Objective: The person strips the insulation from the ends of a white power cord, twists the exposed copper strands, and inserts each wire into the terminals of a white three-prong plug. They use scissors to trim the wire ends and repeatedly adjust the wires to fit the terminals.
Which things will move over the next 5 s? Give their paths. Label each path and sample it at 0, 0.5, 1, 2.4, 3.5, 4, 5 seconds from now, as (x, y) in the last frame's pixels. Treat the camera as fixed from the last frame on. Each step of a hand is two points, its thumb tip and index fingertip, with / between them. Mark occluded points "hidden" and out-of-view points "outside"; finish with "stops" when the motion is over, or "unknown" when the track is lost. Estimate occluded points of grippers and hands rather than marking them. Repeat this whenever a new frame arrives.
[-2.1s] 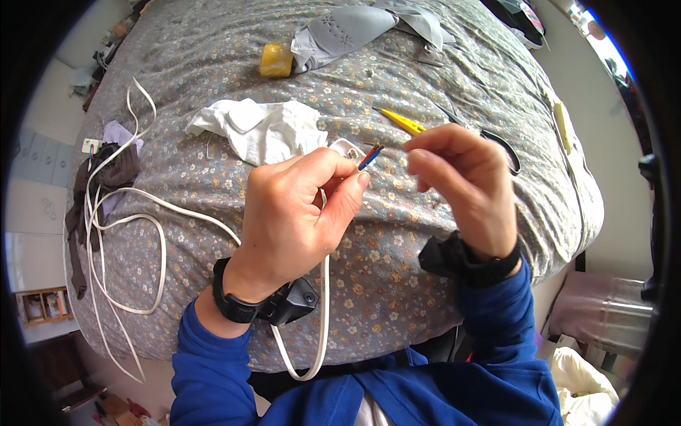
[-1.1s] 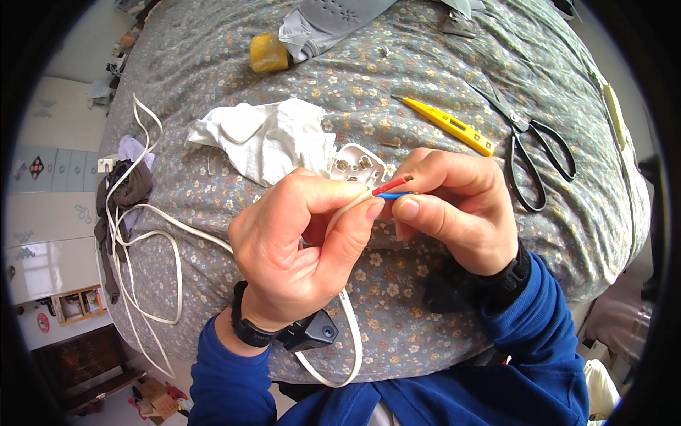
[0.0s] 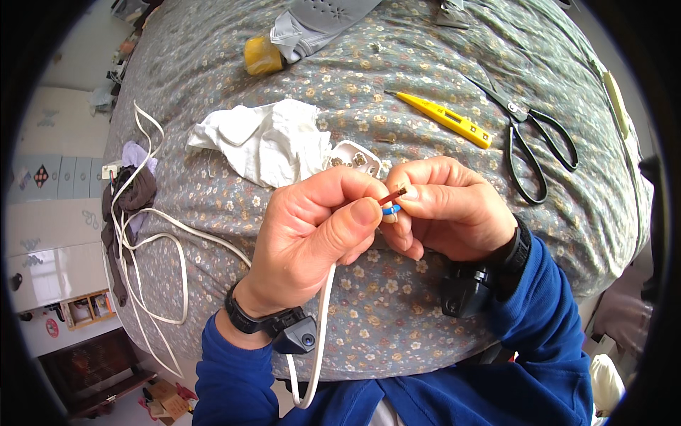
white power cord: (325, 314) (333, 320) (345, 322) (309, 342) (302, 355) (308, 353) (345, 368)
black-handled scissors: (516, 114) (516, 114) (516, 114) (516, 114) (424, 216) (414, 208) (477, 136)
left hand: (368, 197)/(388, 198) (361, 189)/(367, 184) (373, 198)/(373, 192) (278, 179)/(301, 159) (271, 172)/(290, 158) (279, 175)/(294, 165) (380, 227)/(376, 206)
right hand: (400, 176)/(390, 214) (405, 188)/(403, 171) (402, 193)/(395, 184) (527, 168)/(542, 132) (412, 273)/(462, 203) (404, 270)/(449, 205) (440, 188)/(477, 162)

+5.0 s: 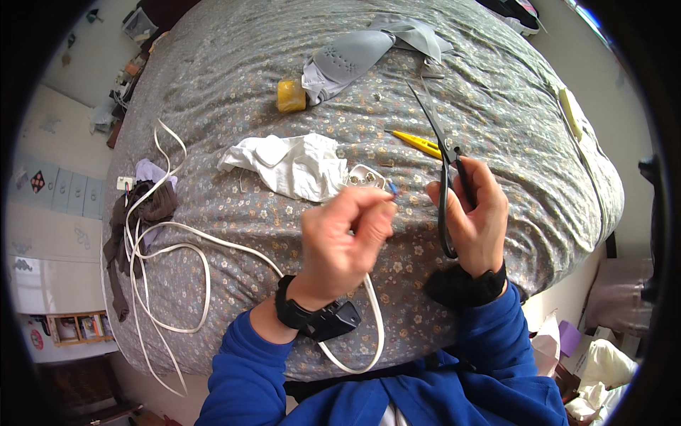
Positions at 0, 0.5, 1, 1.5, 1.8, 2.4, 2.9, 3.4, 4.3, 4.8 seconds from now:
white power cord: (378, 317) (353, 301) (373, 300) (396, 303) (404, 295) (409, 277) (411, 285) (417, 271) (420, 280) (419, 282)
black-handled scissors: (449, 155) (454, 190) (509, 144) (503, 147) stops
left hand: (395, 207)/(391, 197) (340, 176)/(353, 166) (371, 189)/(383, 174) (361, 189)/(360, 175) (325, 196)/(334, 144) (341, 186)/(345, 174) (353, 190)/(354, 183) (368, 200)/(358, 221) (355, 193)/(361, 183) (362, 191)/(363, 183)
right hand: (428, 190)/(451, 174) (440, 234)/(462, 198) (511, 169)/(528, 155) (373, 188)/(346, 187) (358, 188)/(358, 186) (374, 184)/(373, 199) (371, 185)/(371, 202) (381, 190)/(379, 211) (381, 176)/(377, 202) (378, 181)/(374, 200)

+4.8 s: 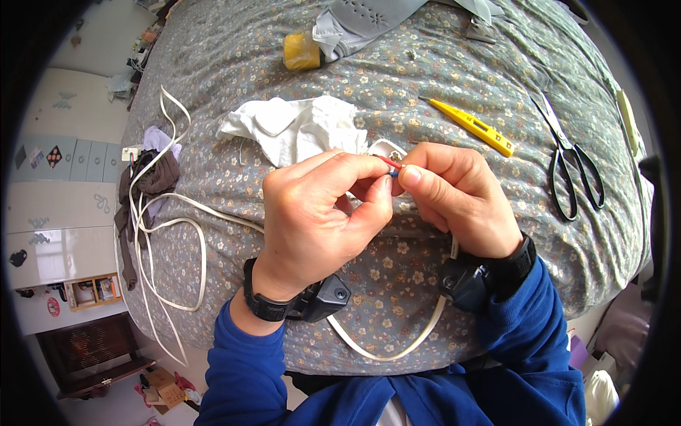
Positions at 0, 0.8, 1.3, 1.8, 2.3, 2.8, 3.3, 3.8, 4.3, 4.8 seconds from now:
white power cord: (437, 313) (437, 311) (429, 316) (426, 316) (428, 314) (425, 318) (424, 321) (427, 319) (424, 322) (433, 316)
left hand: (381, 178)/(383, 169) (378, 174)/(385, 164) (377, 179)/(378, 173) (380, 180)/(377, 172) (380, 182)/(383, 170) (369, 176)/(372, 170) (284, 104)/(280, 107) (379, 178)/(379, 165) (367, 166)/(359, 167) (265, 101)/(268, 109)
right hand: (403, 169)/(395, 192) (407, 172)/(391, 190) (392, 189)/(388, 190) (395, 195)/(387, 195) (403, 186)/(387, 189) (391, 190)/(386, 178) (410, 191)/(403, 179) (402, 189)/(391, 177) (395, 190)/(389, 175) (435, 159)/(411, 169)

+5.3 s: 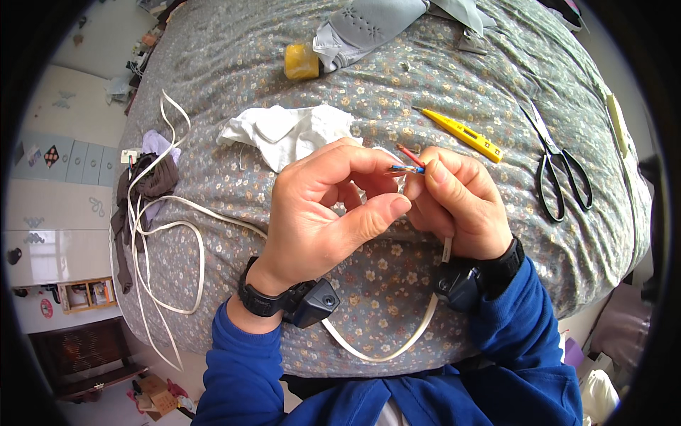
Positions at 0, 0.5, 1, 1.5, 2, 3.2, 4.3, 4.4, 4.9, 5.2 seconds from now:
left hand: (405, 206)/(398, 168) (377, 190)/(377, 181) (378, 191)/(379, 205) (385, 190)/(394, 217) (401, 195)/(389, 164) (401, 200)/(393, 179) (391, 191)/(392, 176) (390, 191)/(391, 176) (373, 187)/(370, 184) (241, 100)/(244, 110)
right hand: (436, 159)/(408, 198) (410, 175)/(401, 191) (403, 194)/(394, 195) (427, 196)/(406, 196) (427, 167)/(409, 173) (423, 185)/(402, 181) (415, 170)/(399, 185) (414, 170)/(398, 186) (398, 188)/(394, 194) (409, 197)/(409, 194)

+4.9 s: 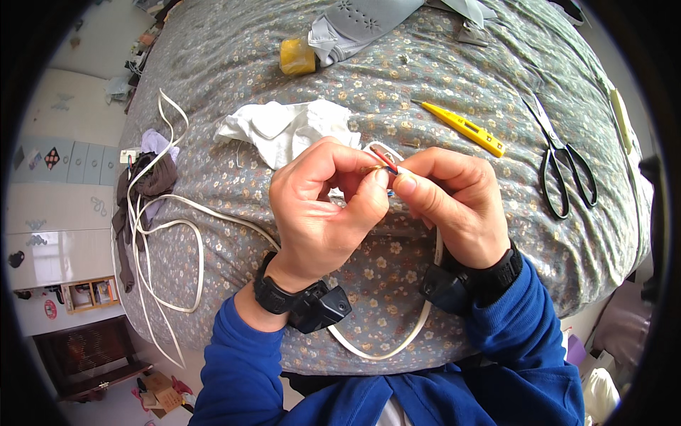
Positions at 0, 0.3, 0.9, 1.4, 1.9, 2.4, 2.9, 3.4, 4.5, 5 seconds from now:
white power cord: (424, 315) (421, 321) (423, 317) (422, 313) (421, 316) (426, 311) (422, 302) (423, 309) (444, 314) (444, 315)
left hand: (370, 183)/(367, 180) (232, 97)/(236, 107) (373, 189)/(378, 168) (383, 195)/(369, 181) (378, 203)/(371, 182) (384, 182)/(378, 166) (399, 209)/(382, 186) (365, 170)/(354, 185) (377, 174)/(385, 146) (389, 182)/(372, 146)
right hand: (396, 184)/(392, 190) (407, 194)/(406, 190) (399, 186)/(382, 207) (393, 200)/(381, 209) (392, 214)/(389, 201) (404, 183)/(393, 207) (422, 200)/(389, 216) (404, 192)/(388, 207) (405, 194)/(382, 233) (410, 192)/(385, 234)

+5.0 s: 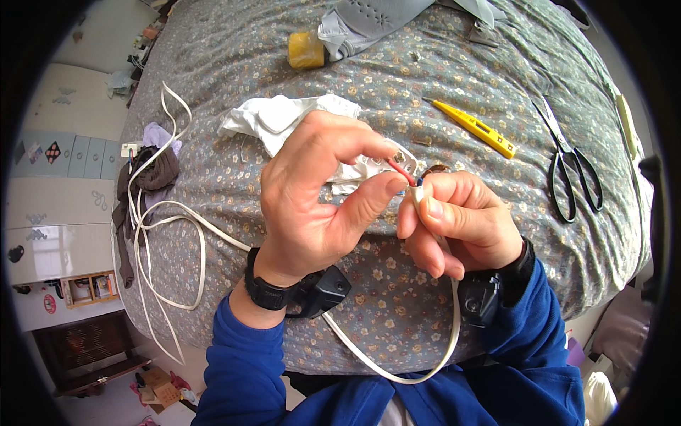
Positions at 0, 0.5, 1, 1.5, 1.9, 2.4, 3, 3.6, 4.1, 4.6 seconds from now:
white power cord: (456, 317) (426, 317) (417, 316) (369, 317) (365, 318) (371, 316) (379, 316) (374, 321) (365, 345) (352, 373)
left hand: (404, 180)/(387, 143) (389, 174)/(386, 174) (409, 188)/(409, 183) (401, 183)/(398, 189) (381, 168)/(380, 172) (396, 179)/(393, 171) (394, 174)/(394, 174) (382, 162)/(388, 176) (401, 183)/(408, 187) (395, 244)/(400, 221)
right hand: (425, 192)/(398, 234) (390, 223)/(407, 189) (426, 186)/(424, 200) (411, 201)/(432, 202) (471, 132)/(425, 186) (424, 187)/(406, 197) (425, 173)/(407, 183) (412, 192)/(431, 195) (579, 200)/(594, 174) (568, 185)/(580, 178)

